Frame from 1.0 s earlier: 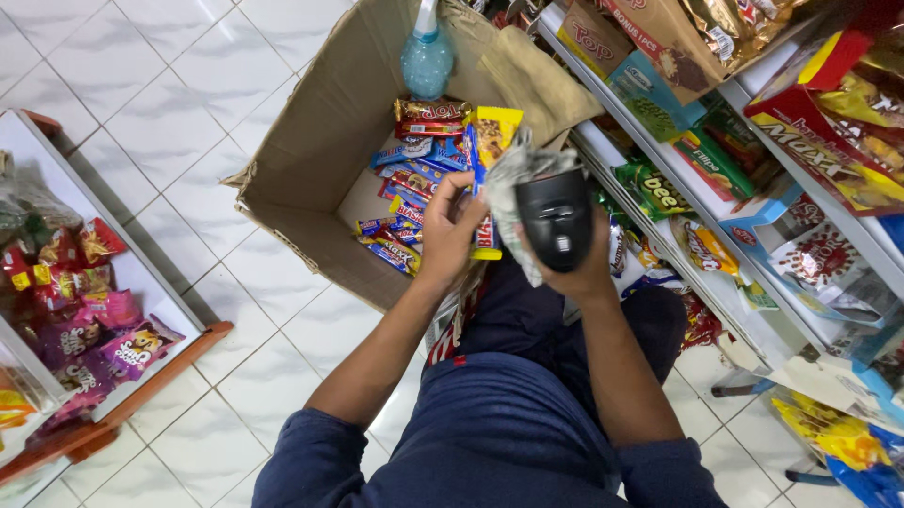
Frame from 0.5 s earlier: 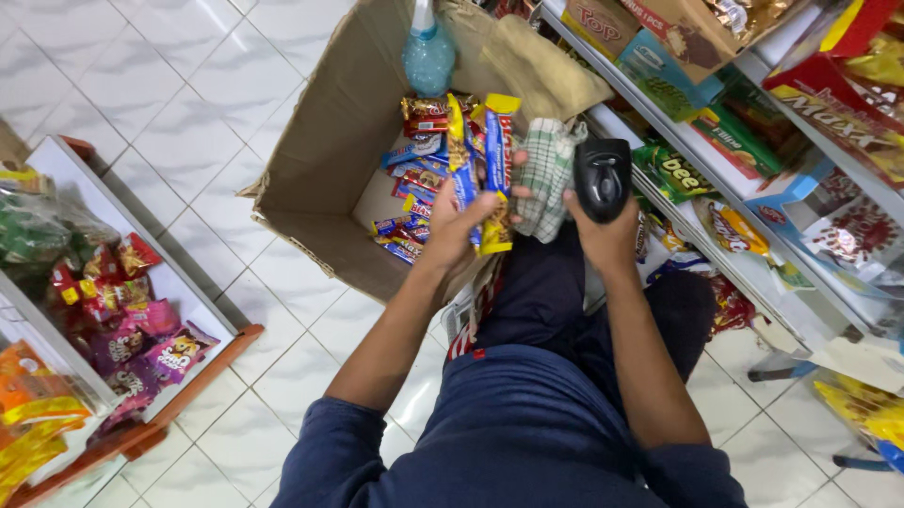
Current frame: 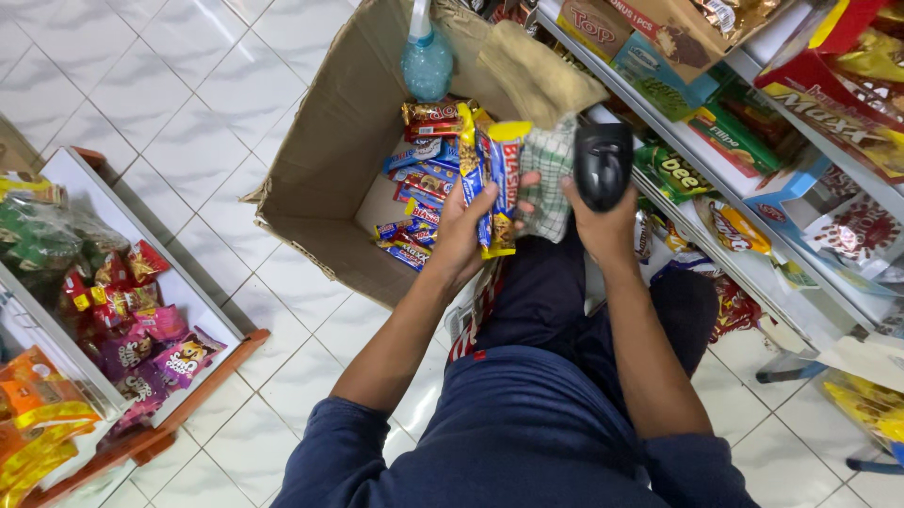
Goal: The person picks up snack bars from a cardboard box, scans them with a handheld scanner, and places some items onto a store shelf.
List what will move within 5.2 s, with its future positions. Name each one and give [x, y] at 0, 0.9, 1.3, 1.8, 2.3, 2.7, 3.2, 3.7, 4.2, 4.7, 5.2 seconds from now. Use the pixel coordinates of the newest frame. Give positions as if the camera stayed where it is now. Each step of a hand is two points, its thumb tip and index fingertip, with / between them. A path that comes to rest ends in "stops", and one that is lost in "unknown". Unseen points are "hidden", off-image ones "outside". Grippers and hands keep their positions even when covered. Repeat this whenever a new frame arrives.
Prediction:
black handheld barcode scanner: [603, 165] [644, 231] [694, 359] [780, 411] [797, 380] [766, 371] [749, 369] [729, 369] [739, 356] [724, 378] [764, 381]
bunch of blue and yellow snack bars: [490, 179] [551, 249] [615, 254] [710, 319] [694, 307] [685, 298] [672, 266] [679, 265] [676, 275] [660, 281] [663, 306]
left hand: [494, 185]/[506, 162] [556, 265]/[564, 243] [626, 266]/[625, 257] [723, 337]/[716, 324] [709, 318]/[697, 303] [700, 324]/[689, 304] [697, 285]/[686, 276] [705, 291]/[702, 283] [693, 295]/[692, 274] [677, 281]/[676, 275] [673, 337]/[675, 322]
right hand: [565, 182]/[589, 164] [590, 238]/[623, 213] [644, 337]/[669, 331] [722, 382]/[759, 386] [725, 365]/[773, 355] [717, 353]/[736, 352] [707, 362]/[709, 360] [688, 358]/[693, 356] [683, 339]/[706, 336] [685, 347]/[709, 347] [718, 358]/[739, 352]

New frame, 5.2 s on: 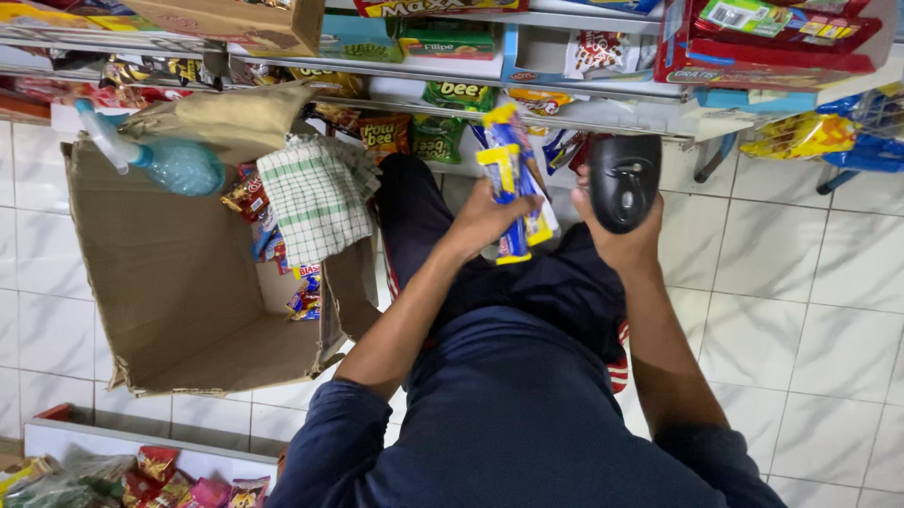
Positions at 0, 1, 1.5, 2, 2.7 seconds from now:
black handheld barcode scanner: [624, 181] [593, 154] [591, 170] [597, 158] [574, 203]
bunch of blue and yellow snack bars: [513, 181] [520, 187] [518, 195] [525, 195] [505, 177]
left hand: [539, 201]/[537, 185] [544, 215]/[535, 171] [534, 203]/[526, 199] [540, 213]/[525, 188] [525, 196]/[510, 177]
right hand: [574, 193]/[588, 173] [555, 187]/[568, 166] [556, 204]/[568, 174] [556, 194]/[569, 168] [561, 238]/[573, 213]

